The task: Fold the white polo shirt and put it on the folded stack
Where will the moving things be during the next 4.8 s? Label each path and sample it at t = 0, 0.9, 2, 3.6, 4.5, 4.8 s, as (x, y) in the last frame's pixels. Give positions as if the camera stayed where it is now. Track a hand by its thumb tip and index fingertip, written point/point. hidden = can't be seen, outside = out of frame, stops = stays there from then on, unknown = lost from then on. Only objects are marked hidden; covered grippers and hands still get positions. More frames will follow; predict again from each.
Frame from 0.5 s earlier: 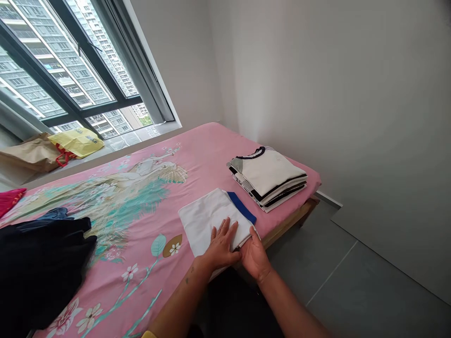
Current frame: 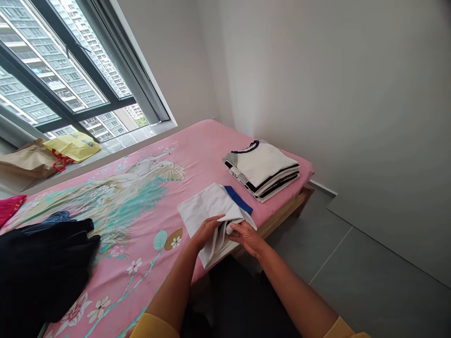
white polo shirt with blue collar: (214, 218) (213, 216) (214, 216) (219, 228) (146, 212) (171, 244)
left hand: (220, 223)/(228, 216) (216, 218)/(220, 212) (228, 227)/(223, 213) unknown
right hand: (232, 223)/(230, 218) (233, 216)/(232, 211) (252, 223)/(249, 228) (186, 216)/(179, 211) (171, 197)/(170, 195) (204, 238)/(198, 241)

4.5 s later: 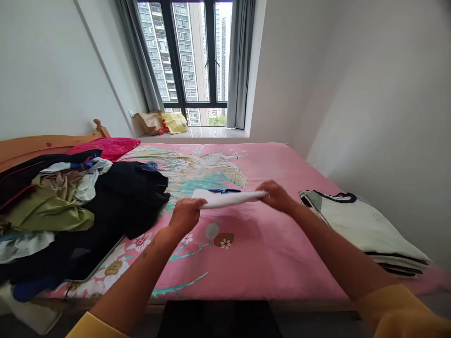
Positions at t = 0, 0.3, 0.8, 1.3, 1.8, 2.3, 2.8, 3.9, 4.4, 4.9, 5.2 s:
white polo shirt with blue collar: (227, 198) (225, 237) (227, 251) stops
left hand: (197, 209)/(207, 205) (197, 265)/(209, 258) (188, 279)/(201, 269) (225, 286)/(232, 267) (216, 250)/(216, 233) (218, 241)/(213, 227) (195, 242)/(195, 242) (193, 284)/(189, 288) (195, 280)/(188, 291) (187, 282)/(185, 288) (218, 294)/(219, 270)
right hand: (258, 199)/(256, 196) (263, 255)/(254, 253) (270, 278)/(258, 270) (244, 276)/(245, 257) (237, 250)/(246, 236) (245, 234)/(250, 223) (260, 238)/(263, 230) (269, 273)/(273, 284) (268, 270)/(271, 284) (274, 277)/(274, 273) (234, 285)/(232, 263)

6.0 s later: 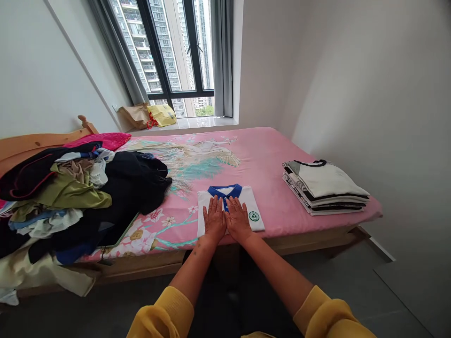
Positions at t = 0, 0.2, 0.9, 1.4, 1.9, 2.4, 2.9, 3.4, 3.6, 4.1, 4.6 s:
white polo shirt with blue collar: (228, 210) (228, 210) (228, 210) (228, 210) (228, 210) (228, 210) (227, 211) (227, 210) (227, 211) (231, 214) (294, 179)
left hand: (222, 214)/(221, 200) (224, 226)/(216, 214) (215, 208)/(209, 199) (211, 203)/(205, 195) (193, 214)/(193, 211) (201, 226)/(199, 226) (208, 219)/(205, 225) (205, 210)/(209, 213) (204, 207)/(208, 209) (214, 207)/(217, 208) (273, 171)/(265, 171)
right hand: (227, 214)/(227, 201) (237, 221)/(244, 211) (237, 207)/(242, 196) (241, 201)/(243, 192) (255, 207)/(259, 201) (265, 220)/(266, 216) (253, 214)/(255, 216) (250, 203)/(247, 206) (248, 201)/(245, 204) (258, 197)/(257, 196) (336, 155)/(327, 154)

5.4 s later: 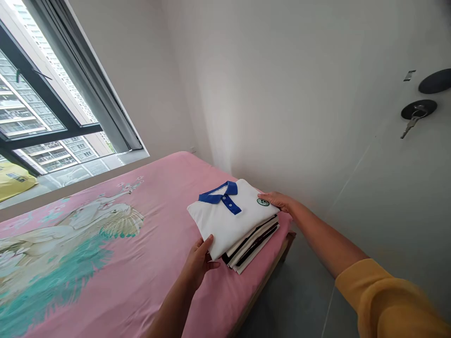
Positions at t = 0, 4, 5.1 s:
white polo shirt with blue collar: (231, 215) (235, 249) (235, 249)
right hand: (256, 196)/(257, 201) outside outside

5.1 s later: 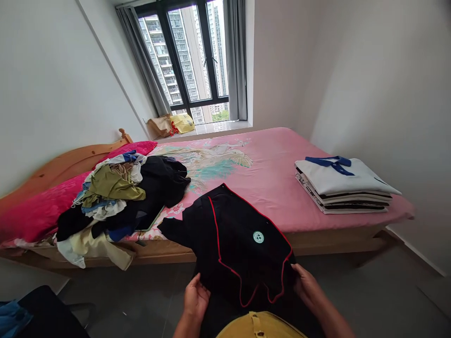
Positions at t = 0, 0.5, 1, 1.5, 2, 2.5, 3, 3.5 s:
left hand: (203, 272)/(204, 271) (235, 270)/(241, 269) (217, 296)/(229, 280) (227, 287)/(226, 293) (189, 316)/(191, 315) (229, 266)/(237, 251) (231, 257)/(235, 251) (202, 274)/(213, 264)
right hand: (289, 264)/(288, 265) (289, 262)/(286, 259) (290, 261)/(286, 258) (291, 261)/(287, 259) (290, 262)/(288, 259) (291, 262)/(287, 259) (264, 249)/(262, 244) (273, 240)/(273, 244)

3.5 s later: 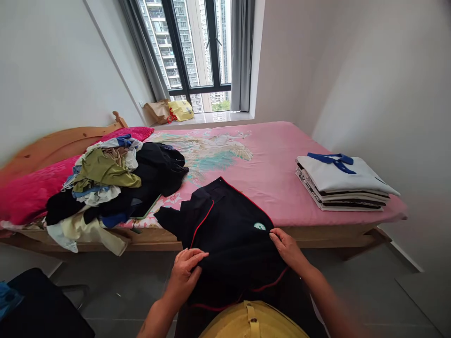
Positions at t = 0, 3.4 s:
black garment with red trim: (227, 239) (227, 224)
right hand: (271, 233)/(270, 237) (273, 255)/(274, 265)

